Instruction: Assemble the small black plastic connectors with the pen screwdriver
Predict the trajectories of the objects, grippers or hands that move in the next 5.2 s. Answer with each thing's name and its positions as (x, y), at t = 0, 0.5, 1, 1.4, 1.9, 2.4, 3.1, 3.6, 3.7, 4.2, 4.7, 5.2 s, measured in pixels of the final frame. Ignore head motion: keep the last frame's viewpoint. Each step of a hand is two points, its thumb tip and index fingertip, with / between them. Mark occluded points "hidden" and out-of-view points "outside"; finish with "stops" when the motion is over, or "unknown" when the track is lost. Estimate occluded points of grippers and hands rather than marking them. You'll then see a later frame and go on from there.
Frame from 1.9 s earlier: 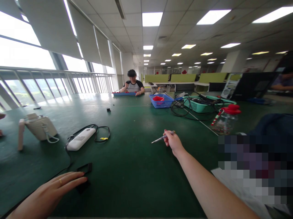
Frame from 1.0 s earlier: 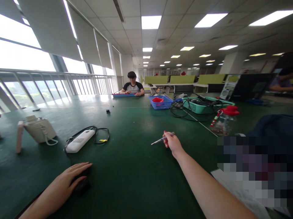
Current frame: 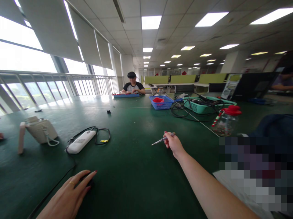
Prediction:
silver pen screwdriver: (163, 139) (163, 139) (163, 139) (164, 139) (163, 139) (166, 133) (163, 133) (161, 139) (160, 140) (159, 141) (154, 153) (155, 150)
black plastic connector body: (88, 183) (91, 180) (88, 181) (85, 180) (87, 180) (152, 144) (148, 142) stops
left hand: (88, 188)/(95, 173) (92, 183)/(96, 171) (89, 183)/(92, 170) (87, 181)/(88, 170) (89, 182)/(89, 170) (153, 147)/(155, 143) (149, 145)/(150, 135) stops
right hand: (164, 131)/(164, 138) (164, 131)/(164, 138) (164, 131)/(164, 138) (164, 131)/(164, 138) (164, 131)/(164, 138) (165, 130)/(165, 133) (160, 131)/(160, 134) (157, 134)/(159, 142) (156, 136)/(158, 143) (154, 137)/(156, 144) (146, 156)/(150, 154) (148, 147)/(151, 151)

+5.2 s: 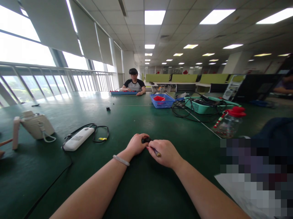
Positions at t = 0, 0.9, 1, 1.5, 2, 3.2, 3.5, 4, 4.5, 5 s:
silver pen screwdriver: (155, 151) (154, 153) (154, 152) (155, 152) (156, 150) (162, 138) (164, 136) (162, 137) (165, 137) (161, 140)
right hand: (148, 147)/(151, 151) (147, 149)/(149, 152) (148, 148)/(150, 152) (148, 148)/(150, 151) (150, 146)/(151, 151) (158, 134)/(158, 139) (159, 135)/(160, 136) (159, 133)/(159, 138) (162, 134)/(161, 139) (158, 140)/(157, 144)

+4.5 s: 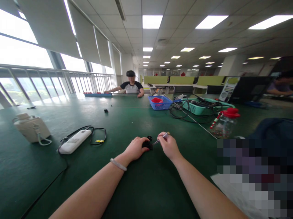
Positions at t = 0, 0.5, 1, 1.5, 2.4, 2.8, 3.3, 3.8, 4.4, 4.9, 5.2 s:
silver pen screwdriver: (162, 138) (158, 141) (157, 141) (151, 145) (157, 140) (158, 139) (168, 135) (162, 137) (171, 134) stops
black plastic connector body: (147, 145) (148, 145) (147, 145) (145, 145) (148, 146) (149, 145) (147, 146) (147, 146) (152, 149) (136, 176) (96, 183)
left hand: (148, 149)/(149, 141) (148, 149)/(149, 140) (148, 150)/(150, 142) (148, 147)/(150, 143) (149, 150)/(150, 141) (149, 148)/(151, 141) (140, 138)/(144, 134) (144, 141)/(143, 141) (155, 153)/(156, 144) (137, 181)/(142, 173) (95, 187)/(103, 179)
right hand: (159, 136)/(158, 140) (155, 141)/(154, 146) (152, 141)/(152, 146) (148, 145)/(150, 151) (153, 138)/(154, 144) (153, 137)/(153, 143) (165, 131)/(165, 134) (161, 134)/(158, 136) (171, 129)/(168, 134) (170, 130)/(167, 135) unknown

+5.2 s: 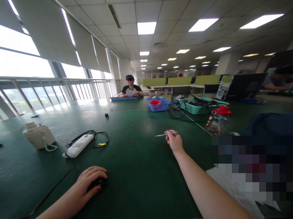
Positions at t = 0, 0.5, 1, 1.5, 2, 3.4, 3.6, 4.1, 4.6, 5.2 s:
black plastic connector body: (101, 182) (91, 177) (87, 186) (87, 186) (87, 186) (86, 186) (87, 183) (89, 183) (92, 184) (92, 185)
left hand: (99, 186)/(107, 178) (90, 179)/(95, 170) (83, 176)/(83, 167) (80, 180)/(83, 169) (80, 180)/(86, 172) (92, 184)/(89, 177) (92, 178)/(88, 176) (82, 181)/(88, 171) (85, 188)/(99, 175) (91, 186)/(101, 174)

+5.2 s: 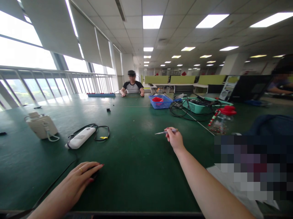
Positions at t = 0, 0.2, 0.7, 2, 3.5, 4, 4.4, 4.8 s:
silver pen screwdriver: (166, 132) (166, 132) (166, 132) (157, 132) (156, 139) (153, 143) (153, 142) (152, 146)
black plastic connector body: (94, 175) (96, 172) (102, 164) (145, 136) stops
left hand: (92, 177)/(103, 166) (93, 177)/(102, 164) (101, 166)/(107, 158) (147, 141)/(148, 132) (149, 140)/(148, 134) (147, 140)/(148, 134) stops
right hand: (167, 127)/(165, 131) (167, 127)/(164, 131) (166, 127)/(164, 132) (154, 133)/(153, 132) (150, 138)/(151, 142) (146, 143)/(150, 145) (147, 141)/(150, 144) (146, 145)/(148, 148)

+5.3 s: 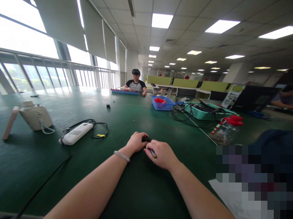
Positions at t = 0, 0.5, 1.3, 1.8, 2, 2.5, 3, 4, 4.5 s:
silver pen screwdriver: (152, 151) (153, 149) (153, 149) (154, 145) (155, 144) (163, 136) (163, 135) (162, 138) (156, 142)
right hand: (145, 150)/(147, 151) (148, 146)/(148, 149) (148, 146)/(149, 150) (149, 144)/(149, 147) (151, 142)/(150, 146) (161, 132)/(159, 136) (159, 134)/(159, 135) (158, 135)/(157, 141) (151, 142)/(150, 145)

